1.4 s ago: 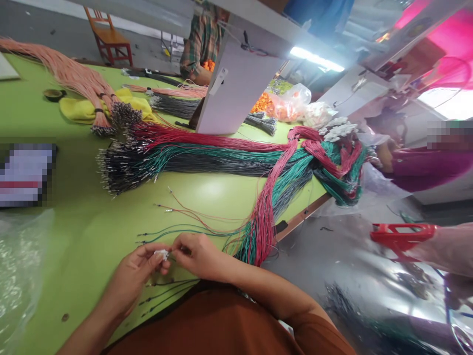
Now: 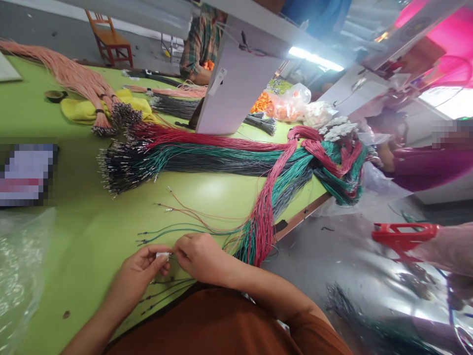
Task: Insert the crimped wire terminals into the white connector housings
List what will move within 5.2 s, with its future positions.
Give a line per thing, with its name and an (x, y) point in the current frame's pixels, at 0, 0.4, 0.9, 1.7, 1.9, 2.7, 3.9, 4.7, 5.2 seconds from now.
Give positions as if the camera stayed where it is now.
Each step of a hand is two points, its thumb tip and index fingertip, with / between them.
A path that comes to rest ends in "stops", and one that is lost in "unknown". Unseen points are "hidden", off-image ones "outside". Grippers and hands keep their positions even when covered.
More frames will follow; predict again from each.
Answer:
white connector housing: hidden hidden hidden (7, 265) (46, 261) (157, 248) (164, 253) stops
black wire with crimped terminal: hidden hidden (178, 281) (178, 281) (175, 279) (173, 248) (168, 253) (194, 257) (182, 255)
green wire with crimped terminal: hidden hidden hidden hidden hidden (186, 224) (186, 224) (187, 221) (178, 240)
left hand: (168, 254)/(170, 250) (171, 253)/(172, 249) outside (34, 257)/(21, 263) unknown
right hand: (177, 251)/(180, 257) (174, 249)/(174, 255) (266, 271)/(264, 279) (193, 274)/(193, 277) (190, 273)/(192, 276) (182, 248)/(178, 251) (176, 250)/(175, 258) (201, 225)/(197, 229) (184, 239)/(181, 245)

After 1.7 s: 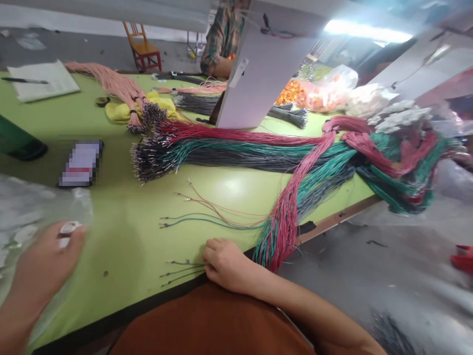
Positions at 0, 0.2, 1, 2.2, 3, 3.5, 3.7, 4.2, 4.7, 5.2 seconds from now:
white connector housing: (70, 229) (94, 230) (176, 232) (182, 238) stops
black wire with crimped terminal: (192, 263) (190, 262) (189, 230) (184, 234) (208, 243) (197, 240) (195, 239) (198, 242) (202, 246) (205, 249)
green wire with crimped terminal: hidden hidden (202, 213) (202, 213) (204, 211) (195, 227) (194, 230) (189, 235) (185, 238) (208, 239)
red wire with crimped terminal: hidden hidden (206, 201) (206, 201) (206, 201) (206, 201) (206, 201) (206, 201) (206, 201) (219, 207)
right hand: (208, 263)/(208, 265) (205, 261)/(207, 264) (197, 235)/(194, 237) (192, 235)/(191, 243) (217, 217)/(213, 220) (200, 227)/(197, 232) (201, 230)/(197, 235) (194, 234)/(193, 240) (191, 234)/(191, 242) (221, 211)/(218, 216)

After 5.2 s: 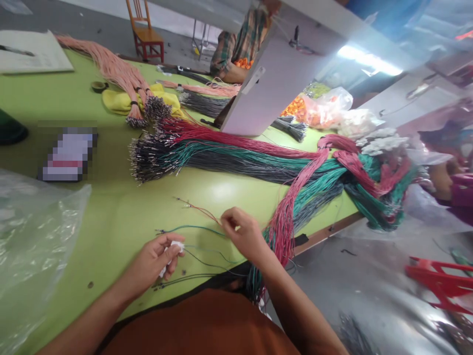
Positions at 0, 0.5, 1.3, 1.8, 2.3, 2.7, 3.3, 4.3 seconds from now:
white connector housing: (178, 247) (175, 247) (176, 247) (259, 307) hidden hidden hidden hidden
white connector housing: hidden hidden hidden (166, 245) (168, 244) (167, 240) (174, 246) (177, 250)
white connector housing: hidden hidden hidden hidden (159, 268) (155, 264) (159, 273) (161, 278)
green wire with crimped terminal: (207, 250) (193, 249) hidden hidden hidden hidden hidden hidden
red wire with crimped terminal: (223, 219) (193, 241) (183, 248) hidden hidden hidden hidden hidden
black wire with crimped terminal: hidden hidden hidden (193, 277) (193, 277) (199, 272) (192, 246) (186, 253)
left hand: (179, 244)/(181, 240) (177, 244)/(180, 241) (181, 245)/(184, 243) (177, 244)/(178, 237) (170, 240)/(173, 237) (169, 235)/(171, 235) (176, 242)/(177, 240) (182, 248)/(180, 248)
right hand: (222, 221)/(218, 226) (200, 240)/(197, 246) (184, 246)/(184, 253) (234, 287)/(237, 293) (208, 272)/(209, 276) (220, 272)/(214, 276) (198, 246)/(194, 250) (187, 253)/(187, 259)

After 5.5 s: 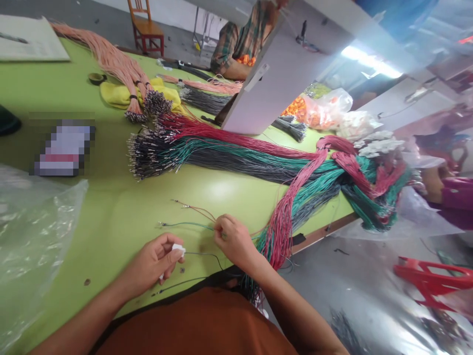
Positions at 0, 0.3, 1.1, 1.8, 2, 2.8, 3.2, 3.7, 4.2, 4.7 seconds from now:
white connector housing: (179, 250) (180, 251) (177, 246) (176, 246) (177, 246) (176, 244) stops
black wire with crimped terminal: (207, 254) (208, 256) hidden hidden hidden (206, 263) (204, 261) (202, 260) (198, 257) (196, 254)
green wire with crimped terminal: (203, 226) (205, 227) (195, 242) (187, 247) (186, 247) (207, 254) (206, 255) (198, 252) hidden hidden
red wire with crimped terminal: (207, 212) (207, 212) (207, 212) (207, 212) (207, 212) (207, 212) (208, 212) (193, 237) (192, 241) (189, 241)
left hand: (182, 249)/(181, 247) (183, 250)/(183, 248) (180, 244)/(181, 241) (181, 243)/(181, 242) (181, 244)/(181, 242) (179, 241)/(180, 238) stops
right hand: (219, 230)/(214, 233) (216, 233)/(213, 236) (200, 241)/(198, 246) (190, 244)/(189, 251) (188, 246)/(186, 253) (215, 218)/(212, 221) (220, 213)/(217, 217) (196, 235)/(193, 240) (197, 238)/(195, 246) (196, 238)/(194, 245)

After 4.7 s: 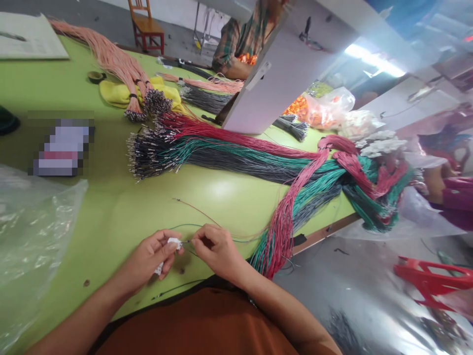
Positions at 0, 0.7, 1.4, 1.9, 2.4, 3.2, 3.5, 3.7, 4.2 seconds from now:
white connector housing: (159, 268) (151, 258) (174, 241) (177, 247) (177, 244) (179, 251) (181, 253) (174, 251) (177, 246)
black wire with crimped terminal: (182, 285) (182, 285) (209, 297) (194, 245) (191, 248) (202, 253) (201, 256) hidden hidden
green wire with crimped terminal: (192, 225) (192, 225) (192, 225) (192, 225) (192, 225) (199, 227) (204, 236) (184, 251) (191, 247)
left hand: (178, 241)/(180, 238) (162, 228)/(169, 233) (175, 245)/(177, 233) (177, 245)/(182, 238) (178, 242)/(182, 237) (181, 249)/(183, 245) (183, 252)/(186, 248) (180, 250)/(183, 245) (178, 244)/(182, 241)
right hand: (197, 238)/(194, 246) (263, 282)/(263, 298) (216, 289)/(211, 294) (202, 244)/(197, 248) (197, 247)/(194, 255) (205, 229)/(203, 233) (205, 240)/(202, 244) (187, 256)/(185, 260) (198, 246)/(197, 251)

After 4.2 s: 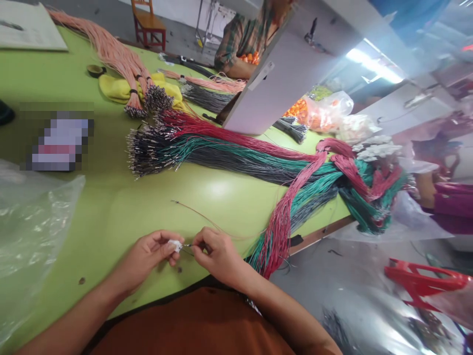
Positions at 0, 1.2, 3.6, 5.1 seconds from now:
bundle of red, green and black wires with connectors: (281, 215) (281, 215) (267, 247) (289, 216)
green wire with crimped terminal: (190, 246) (203, 246) hidden hidden
left hand: (177, 243)/(181, 240) (176, 240)/(179, 238) (215, 312)/(216, 292) (277, 232)/(282, 231)
right hand: (196, 245)/(195, 250) (217, 222)/(213, 227) (274, 265)/(253, 270) (347, 207)/(284, 195)

